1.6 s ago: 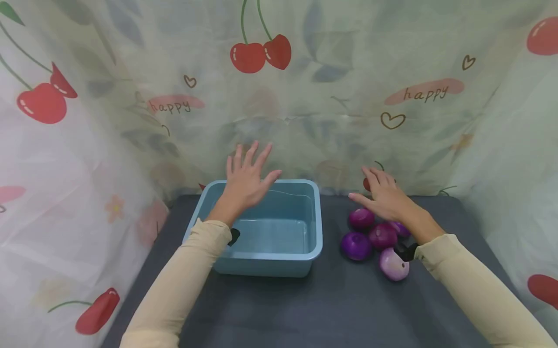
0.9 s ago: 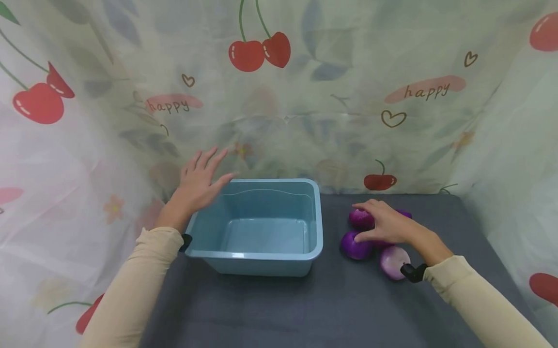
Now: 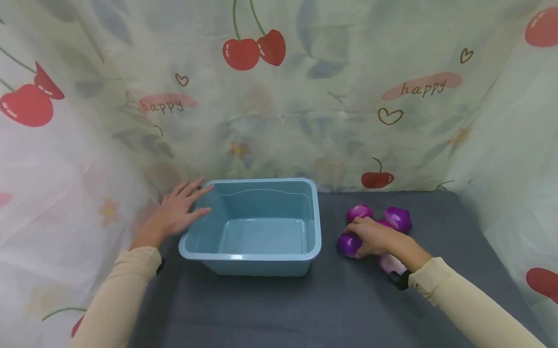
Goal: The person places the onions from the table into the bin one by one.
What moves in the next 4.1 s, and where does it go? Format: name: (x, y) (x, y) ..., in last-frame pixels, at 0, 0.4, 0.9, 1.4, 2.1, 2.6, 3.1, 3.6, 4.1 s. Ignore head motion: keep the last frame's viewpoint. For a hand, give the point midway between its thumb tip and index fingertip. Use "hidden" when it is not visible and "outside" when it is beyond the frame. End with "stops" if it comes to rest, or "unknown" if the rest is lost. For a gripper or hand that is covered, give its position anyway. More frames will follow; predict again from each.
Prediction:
dark purple onion: (351, 245) (349, 245) (347, 248) (345, 234) (349, 212) (331, 196) (292, 185) (255, 179) (229, 187)
right hand: (347, 242) (345, 242) (342, 246) (339, 231) (342, 209) (325, 193) (289, 183) (254, 179) (229, 188)

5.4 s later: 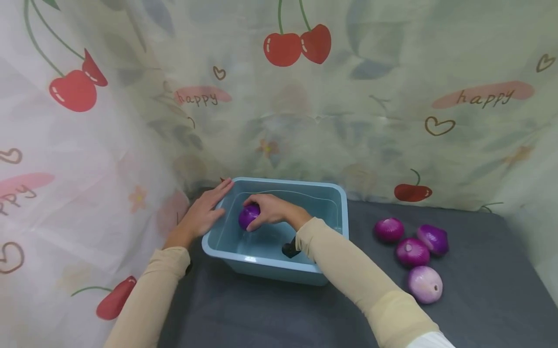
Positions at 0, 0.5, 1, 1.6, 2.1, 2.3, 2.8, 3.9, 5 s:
dark purple onion: (251, 217) (263, 233) stops
pale-topped purple onion: (425, 284) (425, 284) (425, 284) (425, 284) (425, 284) (425, 284) (425, 284) (429, 282) (428, 272)
right hand: (247, 215) (250, 213) (249, 207) (289, 200) (334, 203) (349, 208) (385, 221) (414, 274) (412, 263)

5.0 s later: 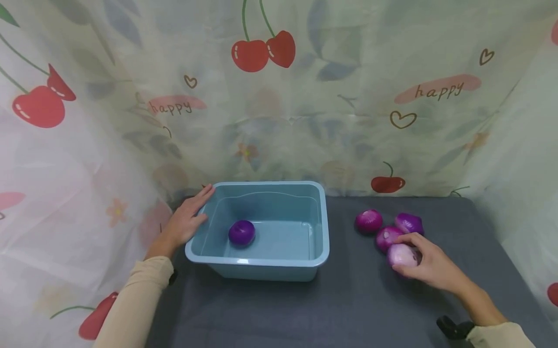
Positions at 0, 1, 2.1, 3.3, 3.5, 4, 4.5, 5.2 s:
pale-topped purple onion: (403, 258) (358, 207) (263, 196) (227, 231) (227, 231) (223, 233) (225, 237) (231, 250)
right hand: (389, 252) (353, 196) (258, 195) (224, 228) (225, 229) (221, 231) (221, 235) (222, 231)

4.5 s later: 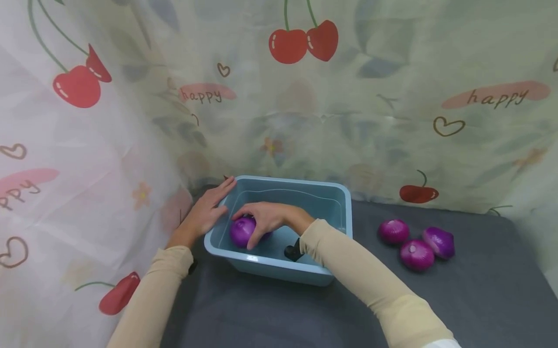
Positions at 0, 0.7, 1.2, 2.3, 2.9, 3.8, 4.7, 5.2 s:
pale-topped purple onion: (245, 232) (250, 246) stops
angular violet onion: (439, 242) (439, 242) (439, 242) (439, 242) (439, 242) (439, 242) (442, 240) (446, 227)
right hand: (241, 230) (242, 226) (264, 196) (368, 192) (414, 210) (442, 229) (435, 233) (436, 220)

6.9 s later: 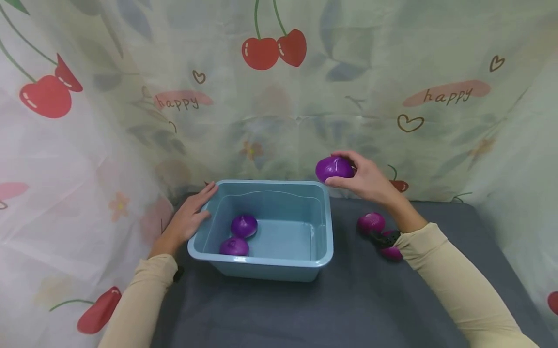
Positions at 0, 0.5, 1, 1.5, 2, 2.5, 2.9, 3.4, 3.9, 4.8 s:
angular violet onion: (335, 170) (299, 161) (261, 177) (246, 194) (243, 209) (256, 213) (263, 224) (267, 233) stops
right hand: (328, 168) (293, 161) (256, 177) (240, 192) (238, 207) (251, 214) (252, 215) (250, 216) (264, 198) (338, 195)

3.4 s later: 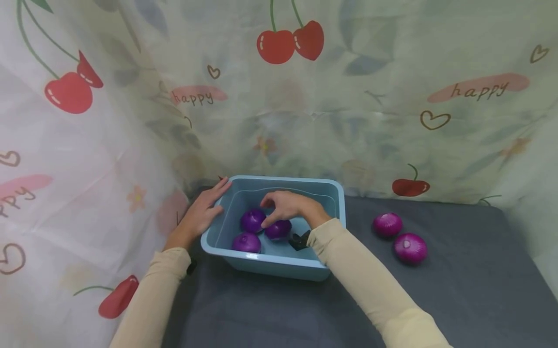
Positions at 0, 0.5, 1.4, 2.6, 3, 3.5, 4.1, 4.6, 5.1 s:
magenta onion: (410, 248) (410, 248) (410, 248) (411, 245) (411, 245) (413, 225) (383, 205) (347, 196) (312, 191)
right hand: (262, 213) (276, 196) (354, 194) (399, 239) (399, 239) (402, 219) (374, 199) (340, 192) (304, 188)

